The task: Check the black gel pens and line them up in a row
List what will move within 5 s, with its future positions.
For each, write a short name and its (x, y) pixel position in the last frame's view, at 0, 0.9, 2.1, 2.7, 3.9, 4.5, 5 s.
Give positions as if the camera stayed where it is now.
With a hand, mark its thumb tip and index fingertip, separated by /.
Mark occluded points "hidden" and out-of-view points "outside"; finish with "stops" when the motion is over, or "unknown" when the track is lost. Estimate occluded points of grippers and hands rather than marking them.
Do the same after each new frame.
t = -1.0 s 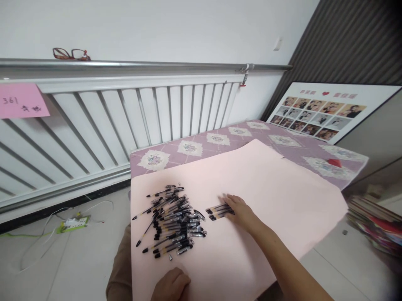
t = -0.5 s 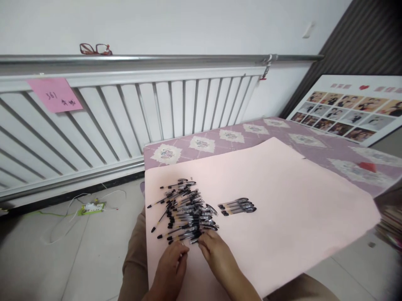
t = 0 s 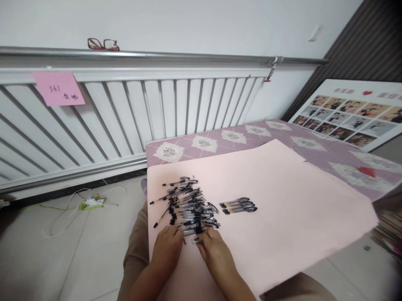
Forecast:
black gel pen: (181, 235) (178, 238) (189, 252) (193, 254) (196, 257) stops
left hand: (179, 237)/(183, 237) (175, 241)/(178, 241) (184, 258)/(189, 254) (188, 261)/(192, 257) (187, 260)/(195, 258) (188, 258)/(196, 255) (188, 258)/(196, 253)
right hand: (202, 242)/(198, 240) (206, 241)/(201, 243) (215, 236)/(211, 233) (213, 243)/(210, 240) (215, 253)/(213, 256) (213, 254)/(218, 272) (215, 254)/(217, 266)

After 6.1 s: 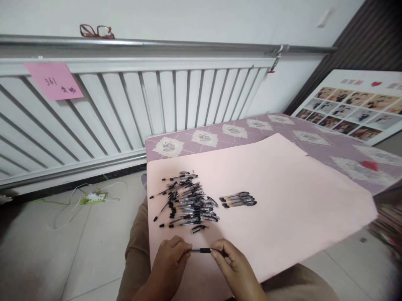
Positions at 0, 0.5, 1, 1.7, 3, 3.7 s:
black gel pen: (195, 251) (196, 251) (191, 255) (176, 247) (193, 258) (193, 255)
clear and black pen cap: (199, 228) (199, 228) (199, 228) (195, 229) (205, 257) (205, 255)
left hand: (185, 252)/(193, 249) (187, 252)/(195, 249) (190, 257)/(198, 251) (180, 247)/(187, 244) (189, 259)/(194, 260) (188, 255)/(192, 260)
right hand: (212, 249)/(212, 254) (214, 244)/(216, 255) (201, 245)/(202, 256) (197, 231)/(192, 228) (206, 261)/(200, 258) (205, 256)/(199, 256)

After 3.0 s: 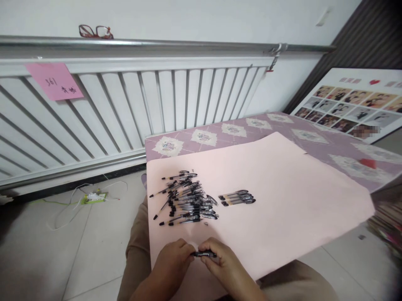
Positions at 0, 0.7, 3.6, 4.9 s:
black gel pen: (192, 254) (193, 251) (243, 207) (242, 206)
clear and black pen cap: (205, 253) (204, 251) (254, 205) (253, 204)
left hand: (188, 255)/(194, 257) (188, 252)/(191, 257) (195, 250)/(200, 249) (182, 227)/(185, 225)
right hand: (205, 257)/(199, 255) (205, 253)/(199, 252) (254, 210)/(250, 202) (216, 234)/(210, 231)

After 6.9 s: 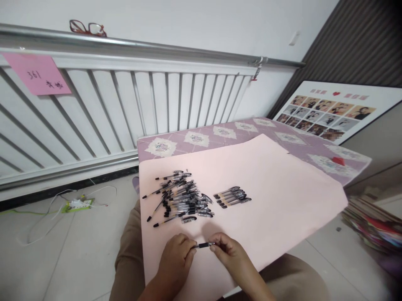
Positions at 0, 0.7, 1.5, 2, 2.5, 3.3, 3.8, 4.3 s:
right hand: (211, 244)/(212, 249) (208, 243)/(210, 252) (206, 242)/(209, 252) (209, 244)/(210, 249) (207, 241)/(210, 252) (209, 243)/(210, 249) (207, 231)/(204, 229) (190, 223)/(185, 220)

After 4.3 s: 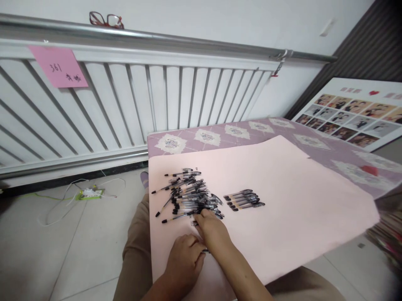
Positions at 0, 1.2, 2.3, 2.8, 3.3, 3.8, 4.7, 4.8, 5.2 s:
black gel pen: (200, 252) (205, 249) (204, 250) (203, 254) (250, 222) (251, 212) (254, 210) stops
clear and black pen cap: (196, 222) (228, 251) (214, 250) (242, 236) (265, 225) (263, 210) stops
right hand: (199, 223)/(194, 219) (225, 252)/(220, 247) (213, 251)/(209, 252) (205, 255)/(208, 256) (265, 225)/(259, 225) (262, 212)/(255, 210) (226, 219)/(222, 220) (223, 219)/(220, 219) (225, 220)/(222, 222)

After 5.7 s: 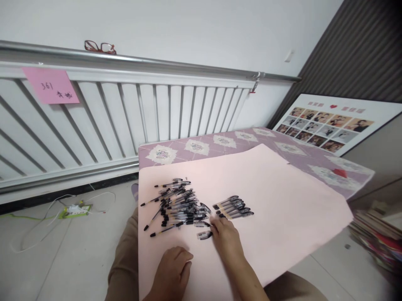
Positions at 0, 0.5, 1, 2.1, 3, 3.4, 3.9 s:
black gel pen: (166, 229) (166, 229) (166, 229) (169, 226) (172, 234) (174, 239) (176, 239)
left hand: (187, 261)/(193, 259) (186, 262)/(193, 259) (196, 243)/(203, 242) (176, 227)/(180, 223) (169, 236)/(176, 230) (173, 239)/(177, 237) (174, 240)/(177, 239)
right hand: (215, 225)/(210, 220) (218, 227)/(216, 220) (219, 229)/(216, 224) (216, 229)/(212, 225) (214, 228)/(211, 224) (196, 231)/(188, 229) (187, 226)/(180, 228)

